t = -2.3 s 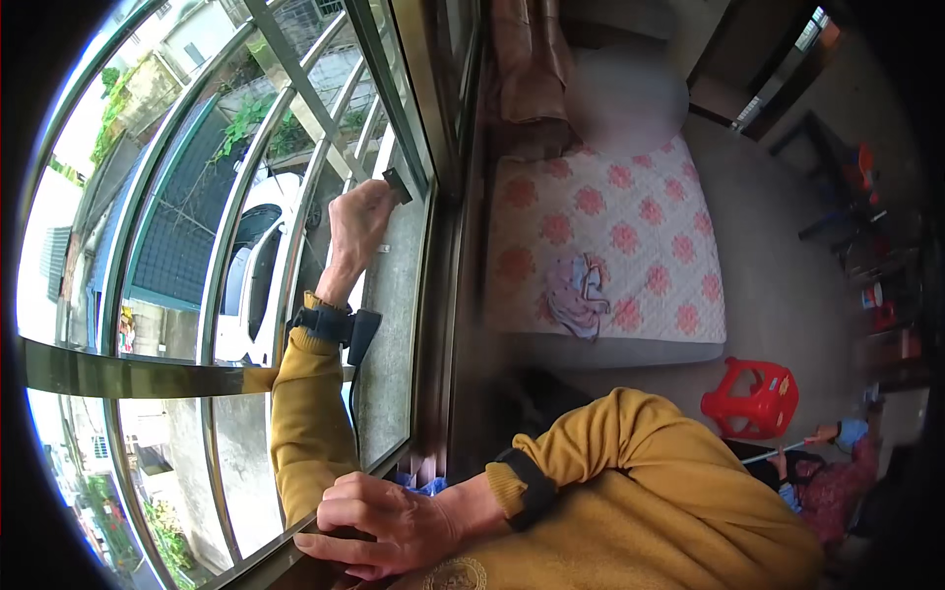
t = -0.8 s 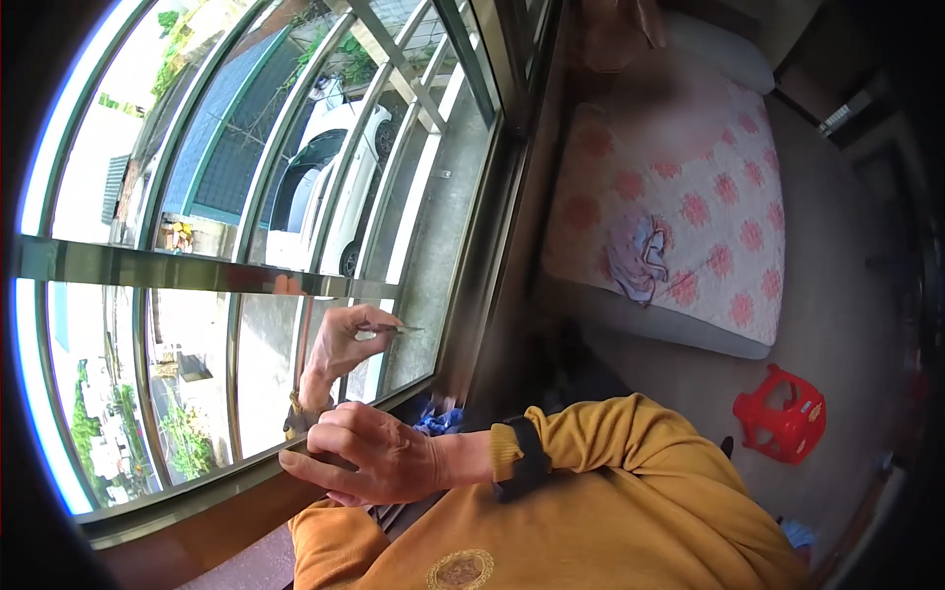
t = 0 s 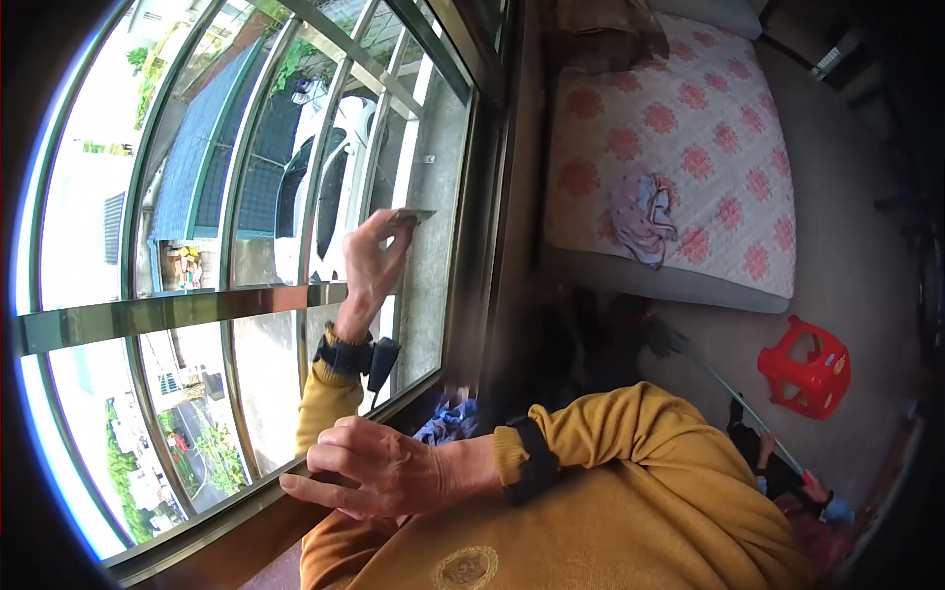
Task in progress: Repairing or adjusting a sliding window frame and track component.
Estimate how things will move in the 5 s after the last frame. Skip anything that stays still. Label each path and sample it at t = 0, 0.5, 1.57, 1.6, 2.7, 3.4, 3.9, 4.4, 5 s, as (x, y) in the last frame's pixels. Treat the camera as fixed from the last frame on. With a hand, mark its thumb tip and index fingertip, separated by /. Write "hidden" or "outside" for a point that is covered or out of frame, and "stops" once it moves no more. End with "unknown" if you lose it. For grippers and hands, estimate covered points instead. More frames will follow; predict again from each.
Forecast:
flat metal scraper blade: (415, 215) (408, 267) (416, 200) (416, 209) (403, 179) (396, 232) (387, 226) (404, 223) (387, 212)
left hand: (406, 232)/(409, 218) (401, 274)/(406, 261) (403, 209)/(407, 200) (403, 217)/(406, 206) (396, 189)/(396, 186) (393, 236)/(398, 226) (384, 227)/(381, 199) (393, 226)/(390, 201) (386, 212)/(382, 190)

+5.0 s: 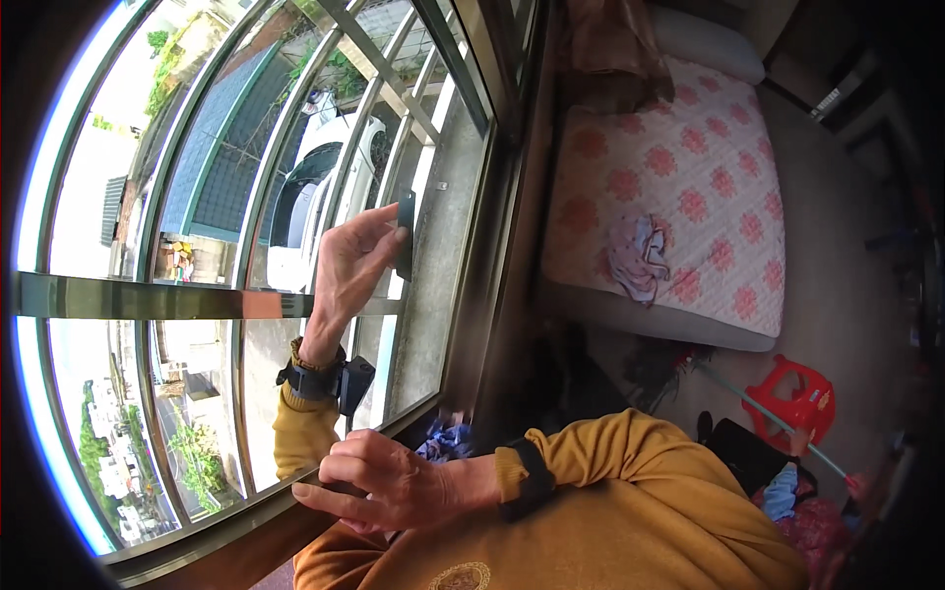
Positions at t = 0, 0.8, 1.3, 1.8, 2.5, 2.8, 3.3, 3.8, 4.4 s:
flat metal scraper blade: (405, 233) (429, 244) (421, 237) (412, 238) (421, 241) (415, 255) (415, 256) (410, 244) (401, 212)
left hand: (404, 233)/(402, 211) (424, 249)/(423, 244) (414, 246)/(414, 242) (411, 245)/(410, 239) (417, 249)/(419, 240) (410, 257)/(414, 240) (413, 255)/(410, 236) (409, 243)/(409, 224) (398, 208)/(400, 194)

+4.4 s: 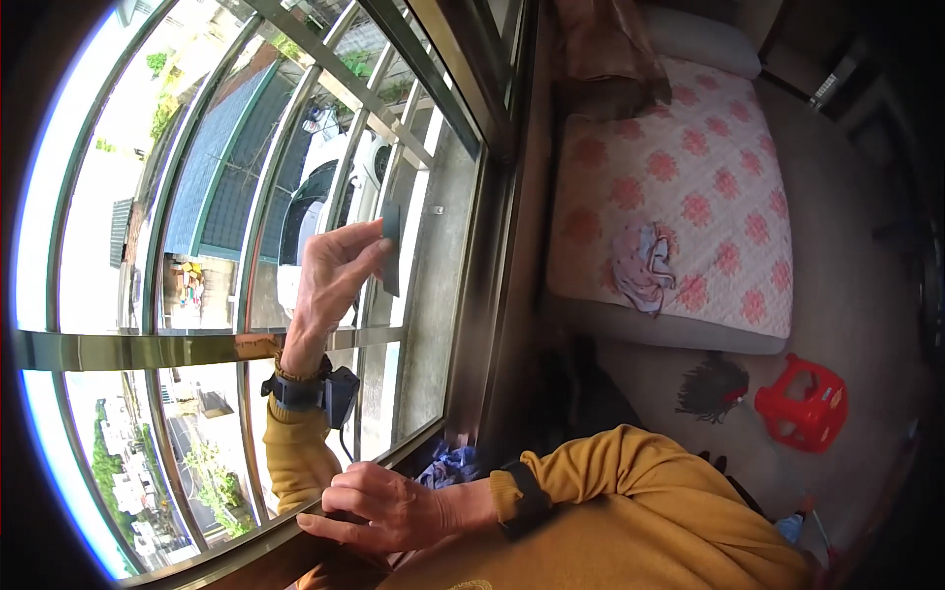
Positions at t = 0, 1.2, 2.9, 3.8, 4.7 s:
flat metal scraper blade: (391, 248) (406, 291) (402, 255) (399, 278) (377, 278)
left hand: (387, 246)/(390, 228) (402, 286)/(401, 270) (396, 253)/(396, 237) (398, 278)/(398, 263) (373, 279)/(374, 265)

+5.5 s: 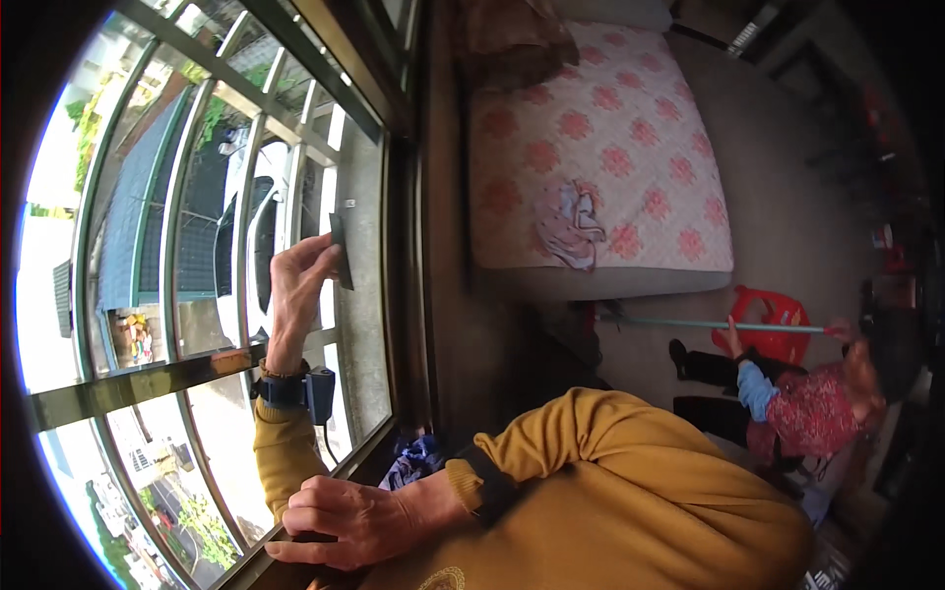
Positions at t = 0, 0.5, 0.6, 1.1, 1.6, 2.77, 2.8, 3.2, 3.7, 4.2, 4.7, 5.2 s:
flat metal scraper blade: (341, 251) (361, 262) (372, 262) (360, 284) (343, 318) hidden hidden hidden hidden hidden (366, 346) (385, 317)
left hand: (339, 249)/(341, 241) (355, 257)/(355, 251) (368, 258)/(368, 250) (357, 275)/(359, 265) (334, 301)/(339, 297) (350, 383)/(346, 382) (348, 392)/(345, 390) (362, 406)/(358, 402) (374, 396)/(368, 388) (371, 388)/(366, 376) (362, 362)/(354, 344) (378, 319)/(372, 318)
right hand: (315, 548)/(276, 541) (314, 558)/(277, 552) (315, 546)/(279, 540) (335, 549)/(297, 530) (641, 413)/(639, 398) (687, 472)/(685, 465) (689, 473)/(687, 466) (694, 469)/(692, 462) (674, 468)/(672, 463) (668, 458)/(666, 452) stops

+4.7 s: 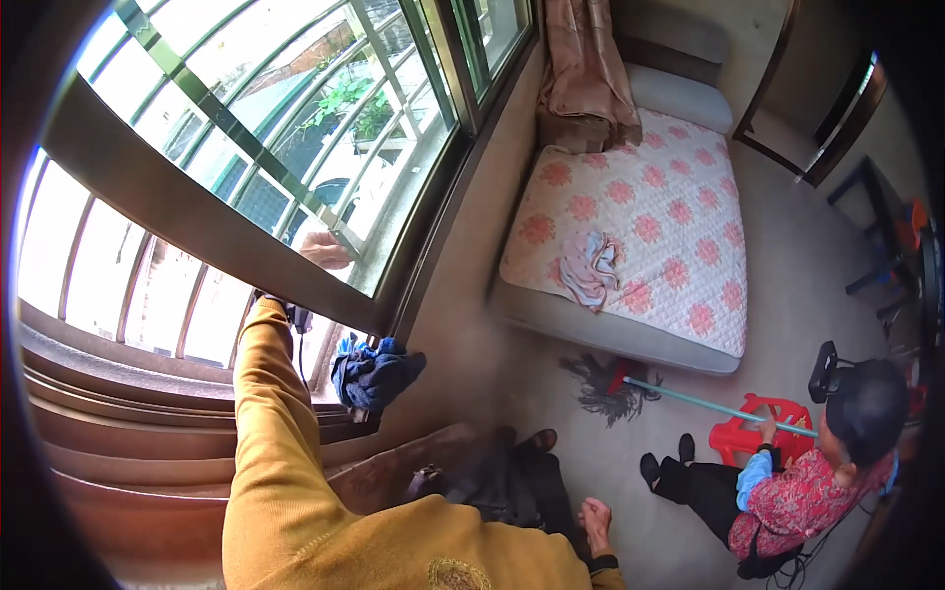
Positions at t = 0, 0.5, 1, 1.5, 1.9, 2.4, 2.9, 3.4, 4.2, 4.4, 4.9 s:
flat metal scraper blade: (349, 251) (370, 236) (361, 233) (358, 238) (362, 221) (363, 227) (364, 227) (370, 218) (385, 195) stops
left hand: (341, 257)/(342, 248) (364, 233)/(362, 235) (356, 233)/(355, 233) (355, 237)/(352, 237) (355, 226)/(358, 224) (357, 229)/(359, 227) (360, 232)/(363, 228) (366, 222)/(368, 218) (382, 195)/(382, 194) stops
right hand: (585, 505)/(586, 500) (580, 504)/(581, 499) (579, 497)/(578, 493) (569, 496)/(569, 493) (573, 487)/(572, 484) (545, 367)/(547, 359) (348, 325)/(351, 283) (345, 307)/(344, 283) (351, 303)/(349, 288) stops

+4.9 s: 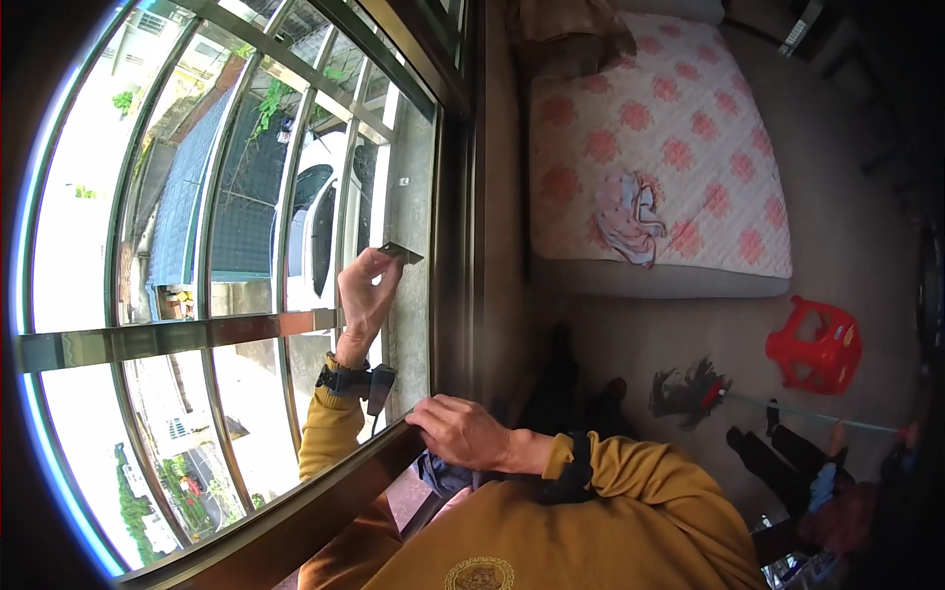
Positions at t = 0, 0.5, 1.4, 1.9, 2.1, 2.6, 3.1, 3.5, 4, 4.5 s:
flat metal scraper blade: (402, 254) (407, 225) (413, 180) (420, 148) (408, 148) (363, 266) (385, 271) (382, 222) (401, 234) (364, 278)
left hand: (400, 258)/(394, 262) (402, 229)/(401, 229) (410, 184)/(407, 180) (416, 153)/(415, 148) (405, 153)/(408, 153) (362, 274)/(366, 264) (378, 281)/(381, 269) (379, 230)/(382, 226) (397, 241)/(401, 238) (361, 279)/(362, 266)
right hand: (430, 430)/(419, 421) (430, 430)/(420, 420) (435, 431)/(426, 425) (439, 431)/(427, 422) (437, 425)/(426, 418) (435, 427)/(427, 421) (406, 474)/(394, 456) (409, 474)/(402, 465) stops

